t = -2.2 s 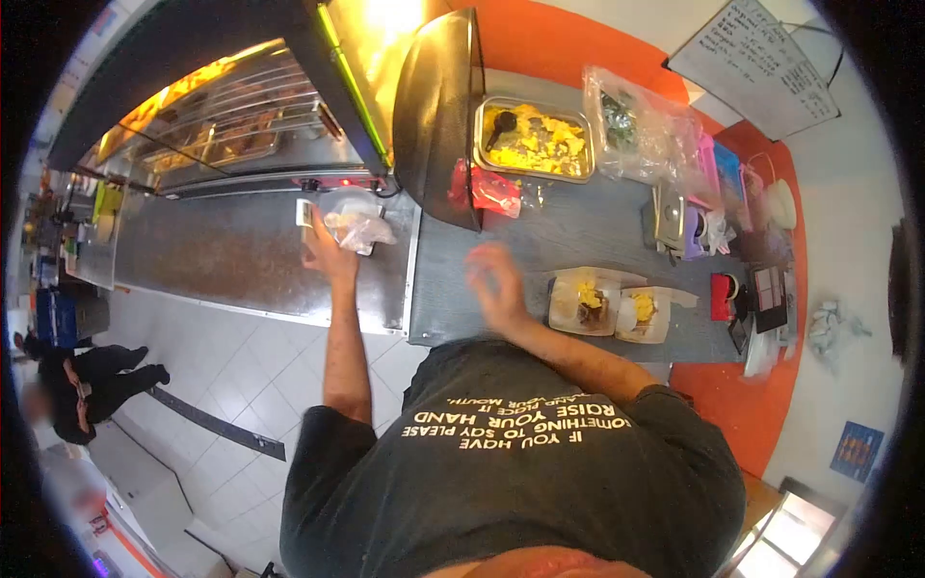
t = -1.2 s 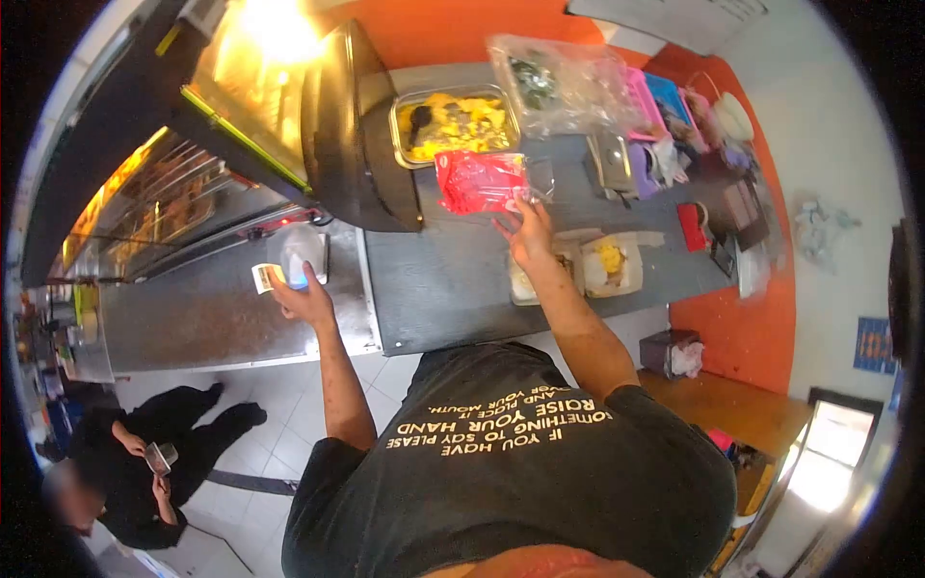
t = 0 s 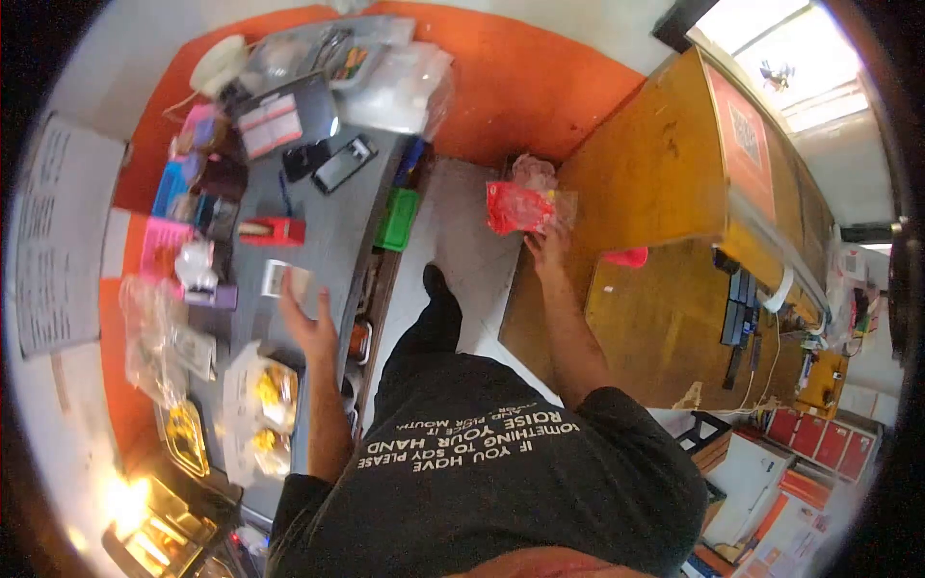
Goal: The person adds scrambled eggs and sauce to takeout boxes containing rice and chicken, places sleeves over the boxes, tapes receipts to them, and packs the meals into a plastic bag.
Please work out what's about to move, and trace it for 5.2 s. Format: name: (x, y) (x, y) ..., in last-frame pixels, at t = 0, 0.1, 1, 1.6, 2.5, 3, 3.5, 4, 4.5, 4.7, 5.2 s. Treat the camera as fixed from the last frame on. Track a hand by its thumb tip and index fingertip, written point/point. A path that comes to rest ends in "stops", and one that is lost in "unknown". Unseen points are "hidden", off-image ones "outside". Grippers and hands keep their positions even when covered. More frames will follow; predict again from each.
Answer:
white paper receipt: (285, 282) (332, 229) (425, 239) (415, 255) (384, 564) (342, 573) outside outside outside stops
red plastic food wrapper: (522, 207) (530, 197) (528, 174) (524, 157) hidden hidden hidden hidden hidden hidden hidden
left hand: (316, 289)/(282, 274) (362, 247)/(332, 225) (447, 251)/(428, 235) (440, 260)/(416, 247) (391, 552)/(377, 561) (343, 564)/(336, 569) outside outside outside/(310, 575) stops
right hand: (542, 221)/(546, 214) (547, 207)/(550, 202) (521, 170)/(520, 170) (519, 171)/(517, 173) (382, 366)/(387, 362) (287, 507)/(289, 500) (257, 563)/(259, 568) (250, 556)/(250, 554) (267, 571)/(267, 569) (260, 564)/(261, 560) (273, 575)/(274, 571)

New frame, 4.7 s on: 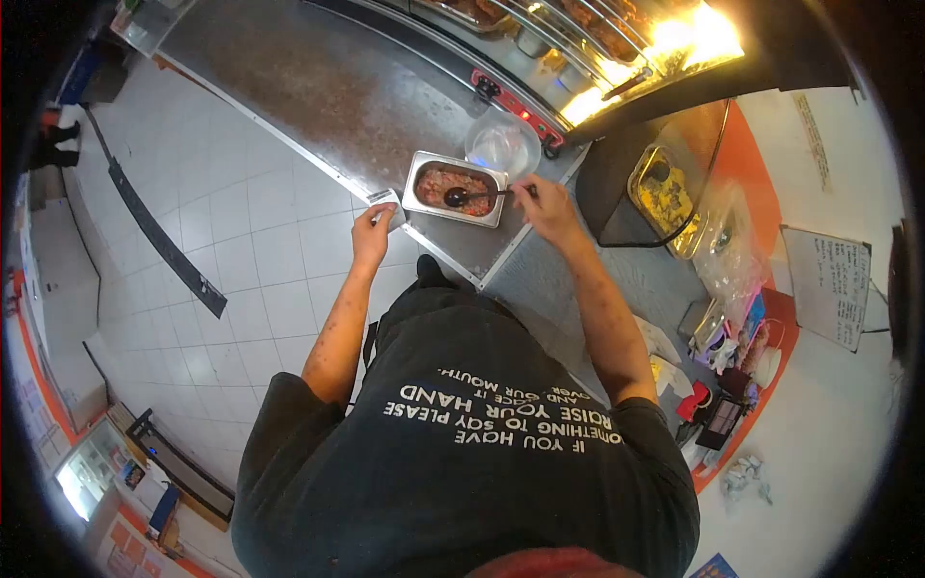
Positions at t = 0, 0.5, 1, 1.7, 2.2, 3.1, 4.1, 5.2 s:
white paper receipt: (386, 208) (389, 212) (391, 201) (411, 236) (414, 239) (410, 236) hidden (399, 233)
black serving spoon: (476, 195) (458, 201) (491, 200) (498, 198) (457, 203) (452, 201) (483, 204) (435, 219)
left hand: (391, 209)/(392, 208) (392, 211)/(393, 209) (400, 210)/(399, 207) (425, 240)/(421, 236) stops
right hand: (515, 193)/(514, 193) (482, 203)/(484, 206) (501, 213)/(502, 206) (502, 214)/(505, 211) (460, 228)/(462, 222) (467, 217)/(467, 215) (509, 197)/(503, 199) (454, 224)/(457, 219)

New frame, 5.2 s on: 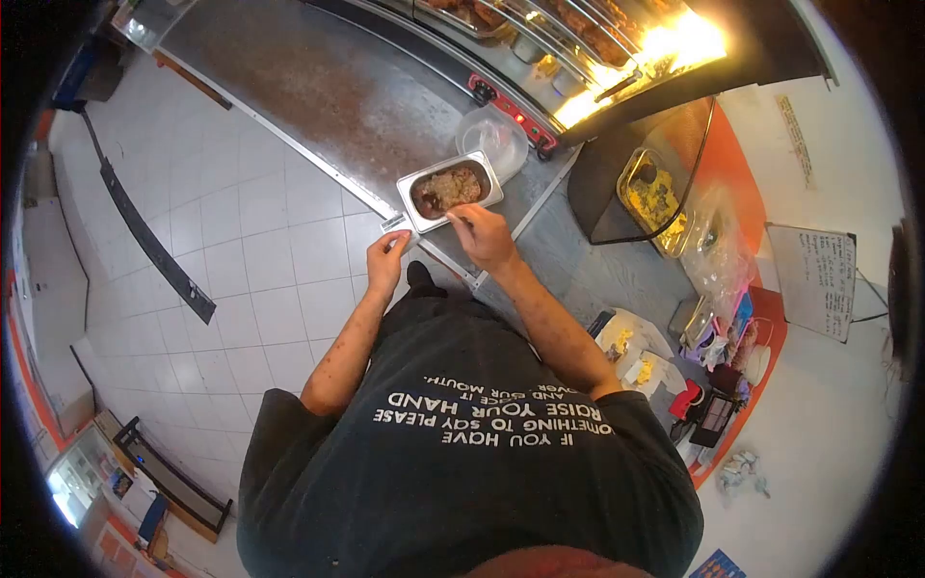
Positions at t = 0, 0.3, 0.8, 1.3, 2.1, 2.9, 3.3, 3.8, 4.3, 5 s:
white paper receipt: (397, 230) (383, 241) (377, 256) (358, 307) (352, 368) (406, 275) (581, 328) (649, 378) (663, 418) (663, 407)
black serving spoon: (439, 210) (460, 198) (456, 208) (460, 234) (480, 236) (480, 236) hidden hidden hidden hidden
blue pen: hidden hidden hidden hidden hidden hidden hidden (704, 417) (687, 405) (693, 432)
left hand: (407, 234)/(408, 231) (386, 242)/(393, 240) (379, 263)/(384, 258) (362, 307)/(366, 301) (351, 368)/(354, 358) (412, 288)/(408, 257) (579, 342)/(591, 321) (643, 389)/(657, 374) (655, 426)/(667, 413) (655, 416)/(665, 404)
right hand: (454, 217)/(457, 213) (466, 204)/(468, 202) (465, 192)/(470, 190) (471, 201)/(475, 194) (509, 187)/(497, 187) (529, 296)/(522, 301) (650, 395)/(648, 392) (692, 429)/(691, 427) (688, 410)/(691, 403) (695, 430)/(696, 426)

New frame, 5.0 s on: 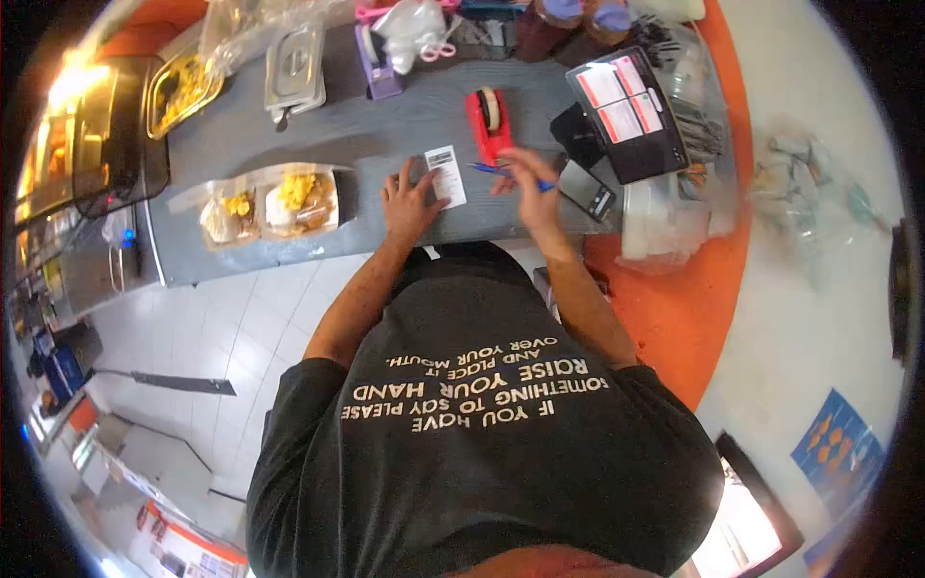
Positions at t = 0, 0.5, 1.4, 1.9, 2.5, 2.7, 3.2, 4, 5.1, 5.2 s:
white paper receipt: (445, 176) (418, 143) stops
blue pen: (507, 175) (462, 217) (470, 220) (470, 209) (432, 169) (420, 156) stops
orange Mang Katsu takeout box: (301, 202) (301, 202) (301, 202) (301, 202) (301, 202) (293, 209) (347, 169) stops
left hand: (442, 202)/(435, 172) (440, 209)/(438, 172) (442, 209)/(438, 174) (442, 210)/(437, 175) (353, 241)/(346, 230) (281, 248)/(269, 244) (293, 213)/(279, 211) (293, 195)/(298, 188) (340, 221)/(346, 184) (348, 218)/(354, 189)
right hand: (514, 166)/(508, 159) (459, 218)/(456, 208) (467, 219)/(465, 211) (464, 210)/(463, 200) (366, 176)/(345, 137) (317, 212)/(286, 187) (371, 190)/(353, 178) (367, 142)/(372, 142) (380, 182)/(359, 176) (384, 183)/(363, 179)

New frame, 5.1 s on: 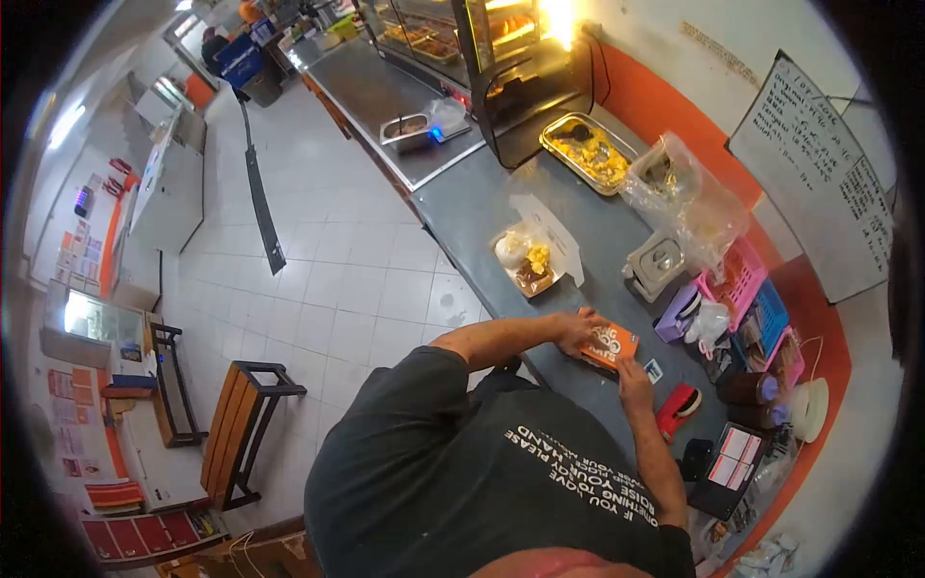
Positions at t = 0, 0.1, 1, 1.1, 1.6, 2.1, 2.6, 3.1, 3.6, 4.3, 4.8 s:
orange Mang Katsu takeout box: (604, 344) (605, 346) (602, 346) (603, 346) (601, 343) (626, 367) (610, 348) (606, 335) stops
orange Mang Katsu takeout box: (526, 260) (526, 260) (526, 260) (526, 260) (526, 260) (526, 260) (526, 260) (533, 265) (527, 278) (538, 283) (534, 282)
left hand: (574, 360)/(605, 351) (579, 364)/(604, 358) (586, 370)/(607, 350) (587, 369)/(608, 350) (587, 368)/(608, 344) (617, 398)/(633, 373) (604, 379)/(607, 346) (579, 243)/(564, 221) (515, 274)/(507, 252) (508, 242)/(509, 246) (500, 265)/(532, 248)
right hand: (622, 375)/(619, 359) (622, 378)/(618, 363) (675, 428)/(668, 429) (674, 425)/(666, 428) (660, 450)/(662, 449) (626, 396)/(621, 406) (619, 405)/(621, 403) (611, 403)/(612, 401) (548, 292)/(562, 288) (565, 286)/(570, 288) (544, 292)/(558, 274)

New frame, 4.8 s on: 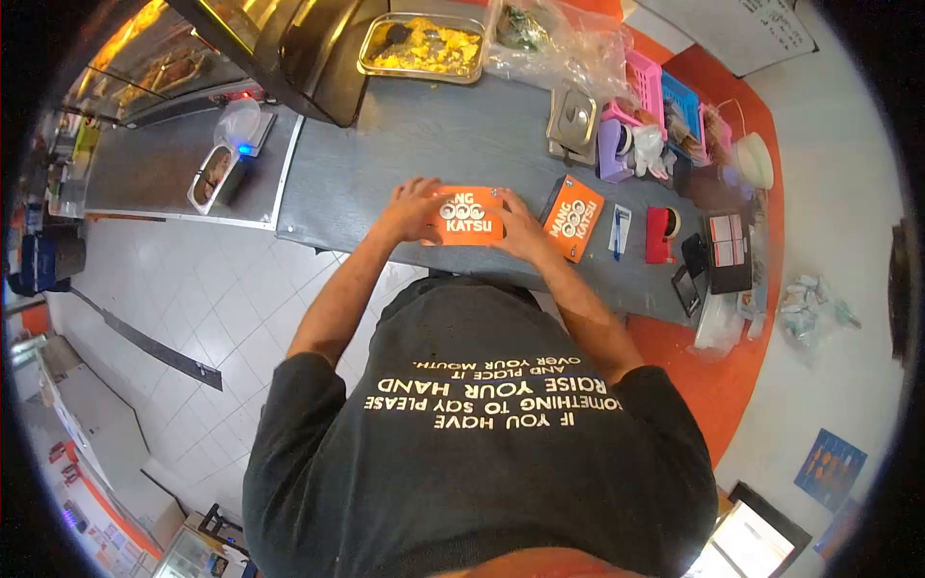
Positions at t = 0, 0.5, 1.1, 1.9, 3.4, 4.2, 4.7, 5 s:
white paper receipt: (620, 228) (620, 228) (620, 228) (620, 228) (620, 228) (600, 232) stops
orange Mang Katsu takeout box: (465, 215) (470, 217) (474, 217) (486, 204) (565, 217) (590, 237) stops
left hand: (433, 234)/(452, 193) (445, 250)/(471, 225) (472, 252)/(471, 217) (500, 245)/(501, 208) (576, 222)/(552, 190) (590, 243)/(575, 223) (599, 253)/(596, 232) (593, 258)/(596, 232)
right hand: (497, 227)/(497, 200) (514, 238)/(505, 225) (550, 241)/(552, 228) (661, 270)/(661, 269) (664, 246)/(664, 245) (612, 228)/(609, 227) (683, 241)/(680, 241) (670, 258)/(665, 257)

